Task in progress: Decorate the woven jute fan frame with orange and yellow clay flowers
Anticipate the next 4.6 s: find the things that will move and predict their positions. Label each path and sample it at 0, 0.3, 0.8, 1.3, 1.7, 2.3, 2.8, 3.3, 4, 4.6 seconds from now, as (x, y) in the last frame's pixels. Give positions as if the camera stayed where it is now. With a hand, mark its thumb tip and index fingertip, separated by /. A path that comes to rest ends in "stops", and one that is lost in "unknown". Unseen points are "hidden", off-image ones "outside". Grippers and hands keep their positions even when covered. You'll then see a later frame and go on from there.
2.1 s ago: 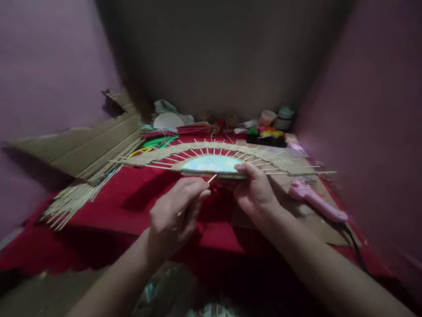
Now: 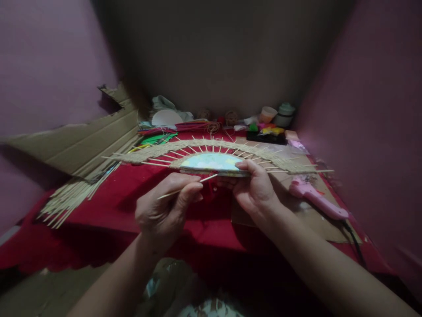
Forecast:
thin bamboo stick: (187, 187) (188, 184) (180, 170) (185, 178) (184, 178) (178, 166) (180, 173) (182, 173) (182, 173) (183, 165)
left hand: (197, 187)/(202, 182) (196, 185)/(201, 180) (184, 163)/(187, 169) (191, 175)/(196, 179) (189, 176)/(195, 177) (179, 158)/(183, 165) (186, 166)/(191, 168) (188, 166)/(190, 167) (188, 167)/(194, 170) (188, 160)/(192, 168)

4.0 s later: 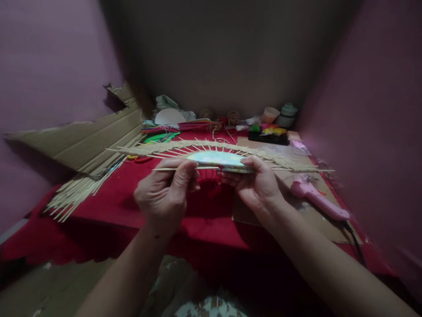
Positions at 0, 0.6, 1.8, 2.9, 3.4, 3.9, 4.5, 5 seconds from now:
woven jute fan frame: (216, 155) (218, 154) (219, 155) (220, 155) (218, 156) (219, 156) (224, 151) (238, 135)
thin bamboo stick: (185, 169) (188, 162) (190, 164) (192, 164) (196, 174) (200, 171) (159, 166) (138, 165)
left hand: (192, 164)/(197, 166) (191, 157)/(196, 165) (194, 161)/(199, 163) (195, 156)/(200, 162) (200, 170)/(204, 170) (210, 167)/(211, 170) (154, 154)/(166, 163) (143, 162)/(141, 163)
right hand: (242, 161)/(236, 158) (243, 163)/(235, 158) (242, 163)/(235, 156) (242, 164)/(235, 156) (241, 164)/(233, 157) (238, 167)/(235, 159) (247, 158)/(242, 153) (264, 145)/(253, 136)

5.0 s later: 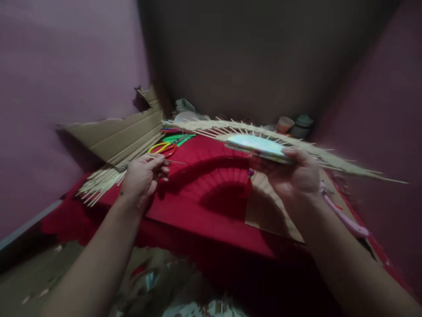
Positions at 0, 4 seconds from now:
woven jute fan frame: (258, 141) (254, 131)
thin bamboo stick: (165, 160) (142, 161)
red and yellow scissors: (167, 147) (223, 199)
left hand: (166, 159)/(164, 159) (242, 211)/(239, 234)
right hand: (284, 152)/(273, 143) (250, 159)/(243, 145)

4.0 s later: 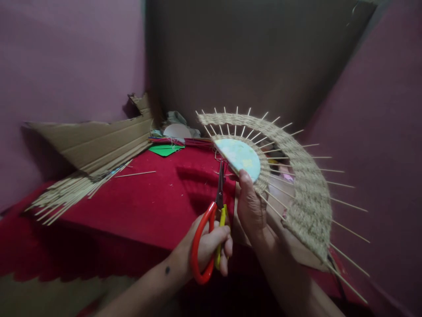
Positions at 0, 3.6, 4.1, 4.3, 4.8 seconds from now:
woven jute fan frame: (245, 154) (244, 157) (245, 151) (245, 149) (246, 142)
red and yellow scissors: (217, 216) (221, 216) (140, 218) (143, 209) (158, 180)
left hand: (233, 227)/(231, 252) (238, 219)/(235, 236) (184, 213)/(186, 221) (176, 211)/(172, 209) (170, 188)/(160, 190)
right hand: (241, 178)/(235, 164) (246, 180)/(244, 166) unknown

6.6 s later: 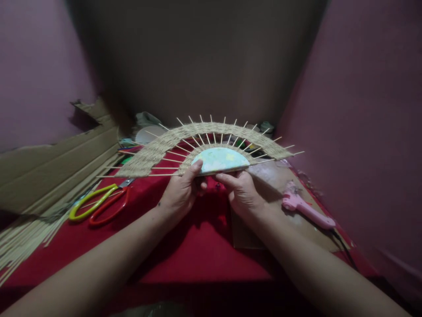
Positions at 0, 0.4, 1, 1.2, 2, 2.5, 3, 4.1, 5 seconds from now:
woven jute fan frame: (220, 152) (219, 150) (217, 148) (213, 142) (187, 126) (188, 128) (182, 116) (193, 121) (171, 113)
left hand: (206, 161)/(208, 162) (208, 165)/(210, 178) (202, 162)/(206, 161) (193, 155)/(198, 156) (170, 140)/(173, 139) (164, 136)/(172, 138) (151, 132)/(159, 129) (163, 141)/(174, 142) (142, 135)/(152, 131)
right hand: (217, 174)/(223, 154) (217, 175)/(223, 163) unknown

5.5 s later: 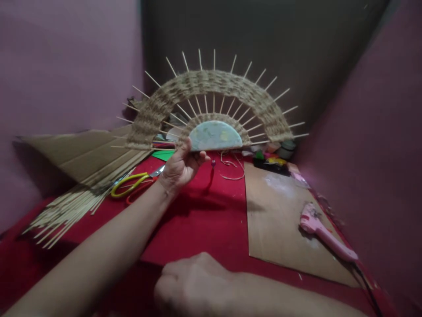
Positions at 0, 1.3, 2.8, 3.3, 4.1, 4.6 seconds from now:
woven jute fan frame: (215, 125) (234, 145) (226, 173) (223, 174) (225, 179) (225, 179)
left hand: (190, 136)/(196, 137) (230, 183)/(234, 176) (230, 243)/(229, 251) (231, 239)/(230, 251) (237, 246)/(230, 251) (224, 195)/(228, 195)
right hand: outside (247, 166)/(241, 167) (238, 180)/(240, 178) (238, 184)/(240, 181) unknown

